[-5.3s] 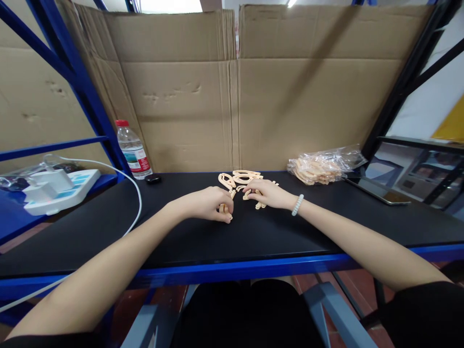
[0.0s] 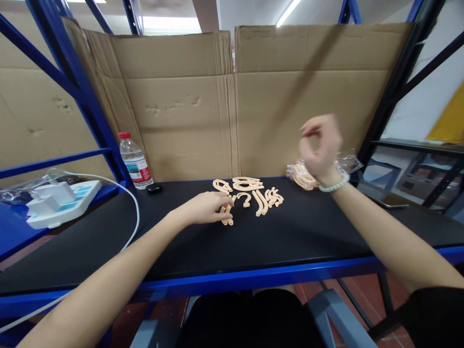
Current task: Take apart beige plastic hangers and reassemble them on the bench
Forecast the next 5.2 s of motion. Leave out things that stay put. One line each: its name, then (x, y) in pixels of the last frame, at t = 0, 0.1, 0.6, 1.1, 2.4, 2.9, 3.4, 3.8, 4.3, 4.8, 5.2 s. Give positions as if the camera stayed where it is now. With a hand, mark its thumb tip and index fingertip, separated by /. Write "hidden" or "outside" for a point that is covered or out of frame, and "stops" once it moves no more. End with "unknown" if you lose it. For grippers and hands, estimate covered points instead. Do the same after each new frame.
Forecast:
beige plastic hanger body: (246, 186) (246, 186) (246, 186) (246, 186) (246, 186) (246, 186) (245, 185) (247, 185) (249, 180) (247, 192) (239, 193)
right hand: (290, 148)/(285, 145) (270, 171)/(264, 169) (244, 211)/(240, 213) (262, 212)/(259, 204) (268, 172)/(266, 175) (256, 180)/(256, 180) (257, 188)/(254, 182) (258, 189)/(258, 186) (258, 172)/(258, 173) (257, 178)/(254, 178) (255, 188)/(251, 185)

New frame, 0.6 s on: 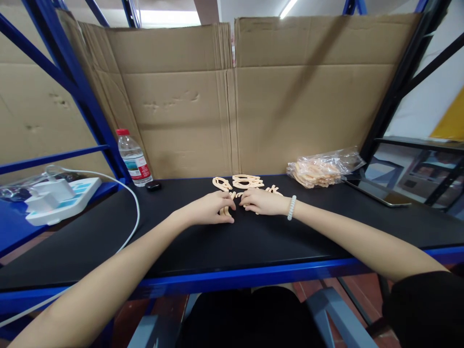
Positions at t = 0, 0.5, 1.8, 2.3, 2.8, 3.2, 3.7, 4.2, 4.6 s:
beige plastic hanger body: (246, 183) (246, 183) (246, 183) (246, 183) (245, 182) (246, 183) (249, 178) (246, 189) (238, 191)
right hand: (244, 209)/(239, 210) (262, 210)/(258, 202) (268, 170)/(266, 173) (256, 178)/(256, 177) (256, 185)/(254, 180) (258, 187)/(258, 184) (258, 170)/(258, 171) (257, 176)/(253, 175) (254, 186)/(250, 182)

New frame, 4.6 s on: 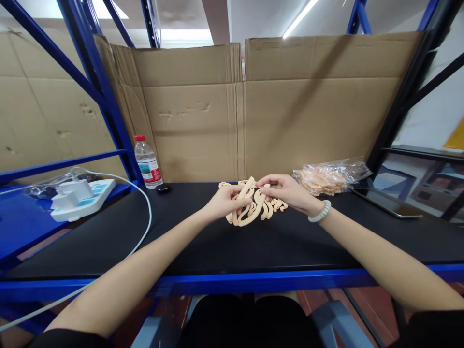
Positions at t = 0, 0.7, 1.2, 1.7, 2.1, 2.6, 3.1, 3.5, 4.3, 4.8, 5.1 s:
beige plastic hanger body: (245, 195) (234, 202) (245, 201) (242, 202) (240, 201) (236, 199) (231, 193) (225, 189) (230, 193) (242, 200) (239, 196)
curved beige hanger arm: hidden (266, 172) (273, 173) (280, 185) (280, 188) (279, 189) (278, 183) (287, 180) (277, 201) hidden hidden
left hand: (255, 202)/(253, 199) (231, 184)/(241, 175) (258, 205)/(254, 207) (257, 207)/(254, 206) (258, 207)/(252, 210) (254, 205)/(251, 209) (248, 198)/(245, 201) (242, 190)/(237, 193) (247, 195)/(240, 196) (251, 199)/(253, 203) (243, 195)/(256, 182)
right hand: (260, 191)/(256, 188) (266, 182)/(272, 185) (262, 190)/(271, 188) (259, 201)/(263, 199) (257, 202)/(262, 205) (254, 199)/(260, 203) (257, 192)/(262, 202) (277, 191)/(280, 189) (280, 198)/(281, 199) (247, 214)/(249, 209) (254, 198)/(258, 197)

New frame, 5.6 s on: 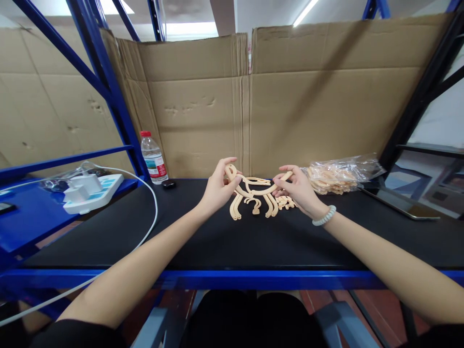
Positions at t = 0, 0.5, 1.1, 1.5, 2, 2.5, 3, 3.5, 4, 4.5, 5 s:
curved beige hanger arm: (274, 187) (271, 188) (283, 193) (280, 188) (282, 185) (279, 185) (286, 187) (275, 201) (271, 207) stops
left hand: (243, 179)/(237, 161) (240, 175)/(229, 153) (250, 182)/(234, 156) (251, 180)/(246, 176) (255, 182)/(254, 190) (253, 184)/(253, 195) (245, 181)/(246, 190) (239, 175)/(241, 183) stops
right hand: (273, 179)/(281, 171) (272, 192)/(274, 189) (262, 202)/(260, 198) (263, 201)/(264, 204) (266, 198)/(268, 206) (267, 200)/(267, 209) (270, 195)/(269, 204) (268, 202)/(266, 204) (263, 214)/(259, 215) (261, 217)/(261, 215) (261, 217)/(262, 216)

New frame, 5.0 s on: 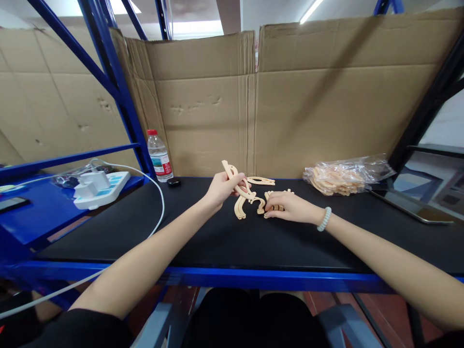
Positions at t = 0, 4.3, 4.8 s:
empty clear plastic bag: (353, 171) (322, 187) (327, 174)
right hand: (266, 216)/(267, 216) (348, 182)/(355, 188) unknown

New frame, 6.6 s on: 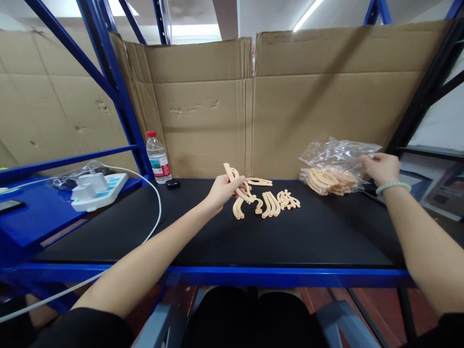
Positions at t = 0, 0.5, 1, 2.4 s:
beige plastic hanger body: (236, 183) (236, 184) (238, 186) (257, 198)
empty clear plastic bag: (339, 158) (334, 166) (327, 170) (336, 176)
left hand: (245, 178)/(247, 187) (246, 179)/(248, 186) (247, 181)/(248, 187) (263, 197)/(261, 189)
right hand: (361, 160)/(361, 164) (349, 156)/(356, 150) (321, 162)/(324, 162) (264, 208)/(268, 203)

